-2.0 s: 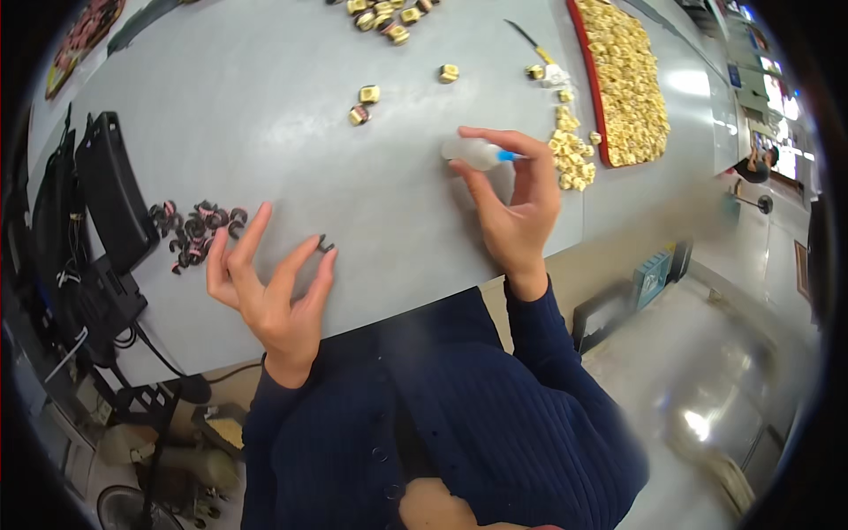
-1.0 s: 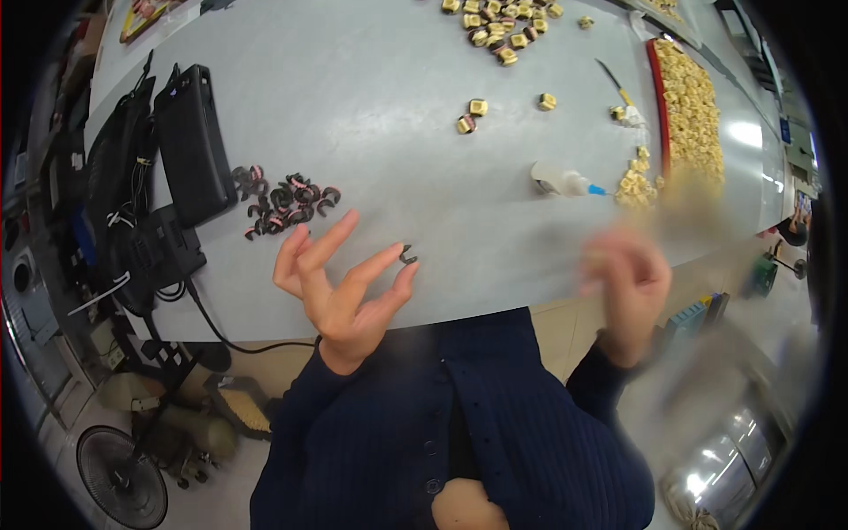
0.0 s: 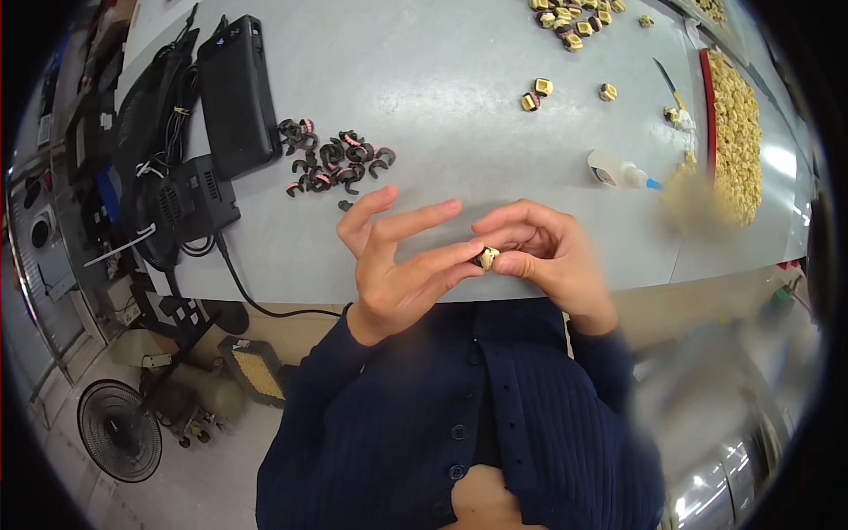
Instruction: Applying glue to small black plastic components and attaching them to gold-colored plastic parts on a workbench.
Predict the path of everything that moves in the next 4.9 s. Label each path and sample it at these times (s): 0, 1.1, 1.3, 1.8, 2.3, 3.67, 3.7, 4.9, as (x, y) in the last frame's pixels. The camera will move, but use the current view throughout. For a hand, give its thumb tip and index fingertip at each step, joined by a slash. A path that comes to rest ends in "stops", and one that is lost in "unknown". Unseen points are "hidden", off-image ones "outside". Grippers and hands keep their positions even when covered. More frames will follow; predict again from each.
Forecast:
glue bottle with blue needle tip: (617, 171) (617, 171) (617, 171) (600, 209) (565, 218) (552, 212) (553, 212) (613, 205)
black curved plastic piece: (480, 257) (526, 117) stops
black curved plastic piece: (346, 205) (422, 205) (433, 205) (462, 208) (466, 210) (466, 212) (466, 212) (430, 179)
gold plastic part: (489, 257) (521, 116) stops
left hand: (470, 263)/(470, 246) (416, 220)/(415, 213) (452, 220)/(465, 211) (450, 217)/(455, 186) (460, 222)/(459, 183) (458, 222)/(463, 185) (458, 221)/(462, 184) (409, 178)/(394, 164)
right hand: (492, 263)/(478, 225) (604, 230)/(641, 213) (608, 189)/(643, 163) (594, 221)/(607, 193) (554, 219)/(577, 192) (540, 213)/(565, 186) (540, 212)/(565, 186) (648, 174)/(688, 179)

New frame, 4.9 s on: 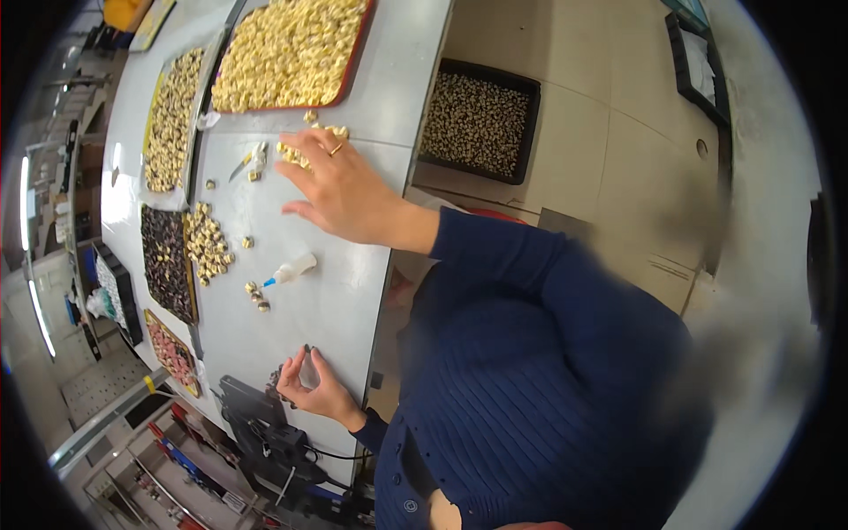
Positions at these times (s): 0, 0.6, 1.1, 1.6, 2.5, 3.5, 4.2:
black curved plastic piece: (307, 348) (295, 345) (321, 328) (331, 338) (327, 358) (291, 300) (277, 309)
gold plastic part: hidden hidden (313, 194) (348, 298) (326, 342) hidden (272, 310)
left hand: (310, 355)/(293, 363) (302, 350)/(285, 363) (326, 339)/(305, 354) (336, 344)/(312, 376) (343, 349)/(308, 392) (297, 372)/(285, 373) (302, 370)/(289, 366)
right hand: (292, 210)/(284, 168) (302, 186)/(309, 182) (318, 208)/(306, 191) (354, 306)/(326, 310) (328, 347)/(319, 341) (298, 302)/(272, 317) unknown

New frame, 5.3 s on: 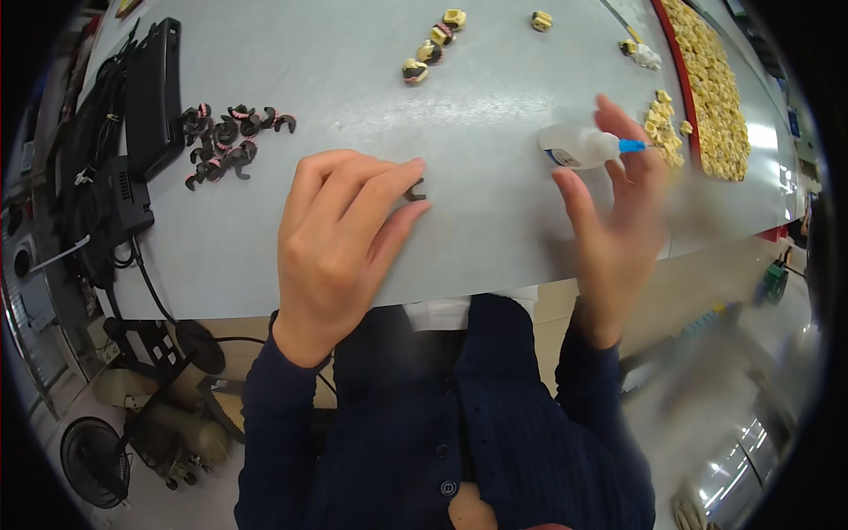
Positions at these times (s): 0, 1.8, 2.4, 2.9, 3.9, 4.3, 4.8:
glue bottle with blue needle tip: (579, 147) (527, 161) (507, 150) (578, 105) (559, 90) stops
black curved plastic piece: (415, 191) (440, 210) (432, 210) (414, 201) (446, 204) (440, 225) (446, 249)
gold plastic part: hidden hidden hidden hidden hidden (472, 218) (446, 243)
left hand: (400, 202)/(412, 170) (413, 228)/(404, 175) (407, 229)/(400, 173) (401, 222)/(392, 175) (419, 221)/(400, 163) (425, 236)/(360, 181) (439, 264)/(388, 204)
right hand: (574, 161)/(619, 112) (563, 178)/(569, 148) (547, 185)/(559, 151) (568, 148)/(605, 122) (717, 177)/(721, 161) (476, 234)/(480, 201) (457, 259)/(447, 221)

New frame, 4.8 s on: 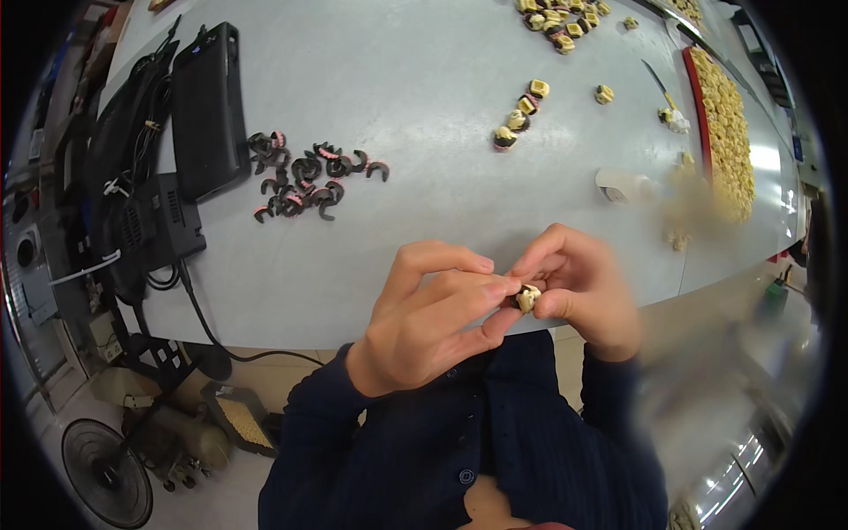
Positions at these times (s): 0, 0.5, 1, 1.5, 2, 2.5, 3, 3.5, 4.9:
glue bottle with blue needle tip: (625, 185) (625, 185) (625, 185) (625, 185) (619, 191) (603, 222) (561, 227) (560, 227) (634, 188)
black curved plastic piece: (517, 297) (527, 220) (530, 140) stops
black curved plastic piece: (326, 212) (331, 214) (347, 207) (464, 237) (477, 250) stops
gold plastic part: (527, 298) (541, 218) (537, 138) stops
left hand: (508, 308)/(506, 276) (331, 231)/(326, 215) (340, 230)/(335, 211) (441, 266)/(456, 247) (460, 261)/(473, 232) (460, 262)/(465, 223) (461, 265)/(464, 217) (460, 268)/(463, 218) (459, 268)/(472, 221)
right hand: (530, 308)/(522, 276) (541, 227)/(541, 198) (568, 237)/(586, 200) (641, 230)/(687, 193) (634, 204)/(639, 167) (639, 233)/(627, 203) (581, 254)/(596, 216) (583, 246)/(581, 209) (609, 212)/(655, 189)

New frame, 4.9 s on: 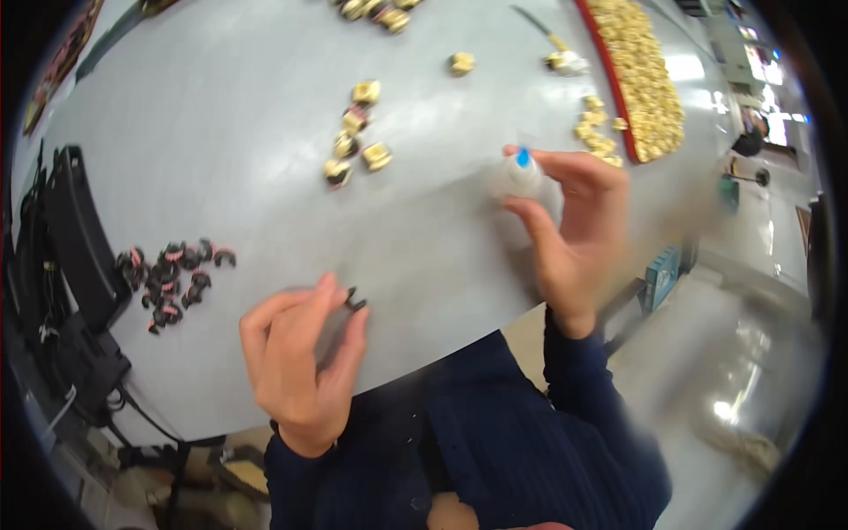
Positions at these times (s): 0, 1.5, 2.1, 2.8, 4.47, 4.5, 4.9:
black curved plastic piece: (354, 299) (409, 340) (398, 270) (383, 174) (421, 240) (417, 243) (390, 225)
black curved plastic piece: (154, 329) (154, 329) (154, 329) (167, 317) hidden hidden hidden
gold plastic part: hidden (429, 332) (425, 333) (390, 168) (428, 250) (423, 253) (393, 235)
left hand: (350, 316)/(329, 281) (394, 346)/(354, 360) (383, 354)/(362, 361) (170, 327)/(156, 315) (342, 333)/(340, 309) (341, 328)/(341, 309) (331, 328)/(331, 313)
right hand: (503, 201)/(554, 160) (435, 335)/(429, 297) (421, 336)/(394, 302) (457, 220)/(445, 181) (415, 266)/(393, 207) (413, 272)/(392, 209) (393, 258)/(368, 200)

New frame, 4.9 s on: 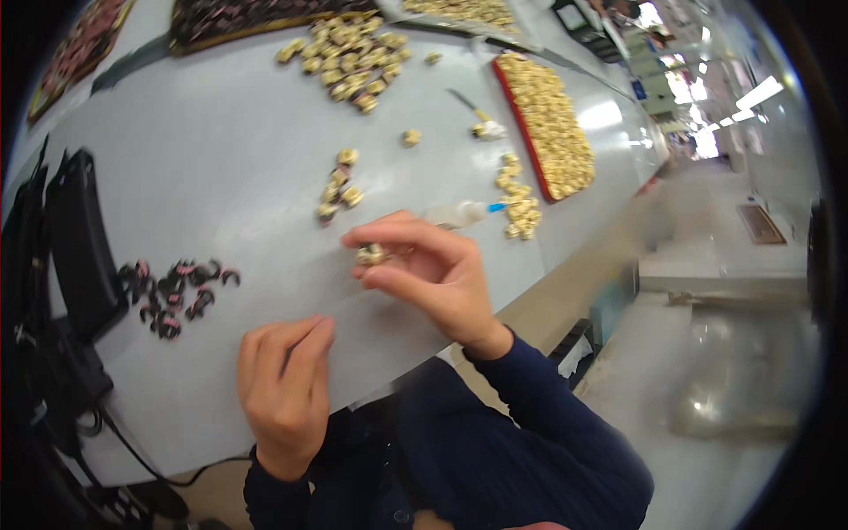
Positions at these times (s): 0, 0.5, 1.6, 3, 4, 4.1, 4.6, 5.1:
glue bottle with blue needle tip: (457, 215) (457, 215) (457, 215) (447, 215) (478, 237) (486, 250) (451, 285) (437, 287)
gold plastic part: (370, 256) (367, 241) (364, 232) stops
left hand: (315, 346)/(319, 326) (313, 340)/(320, 326) (314, 338)/(321, 327) (334, 321)/(344, 309) (334, 325)/(335, 288) (342, 317)/(338, 271) (348, 325)/(332, 277) unknown
right hand: (369, 275)/(351, 231) (365, 251)/(349, 220) (436, 267)/(444, 245) (416, 223)/(426, 193) (452, 240)/(457, 221) (464, 244)/(471, 225) (447, 293)/(455, 260) (433, 315)/(447, 268)

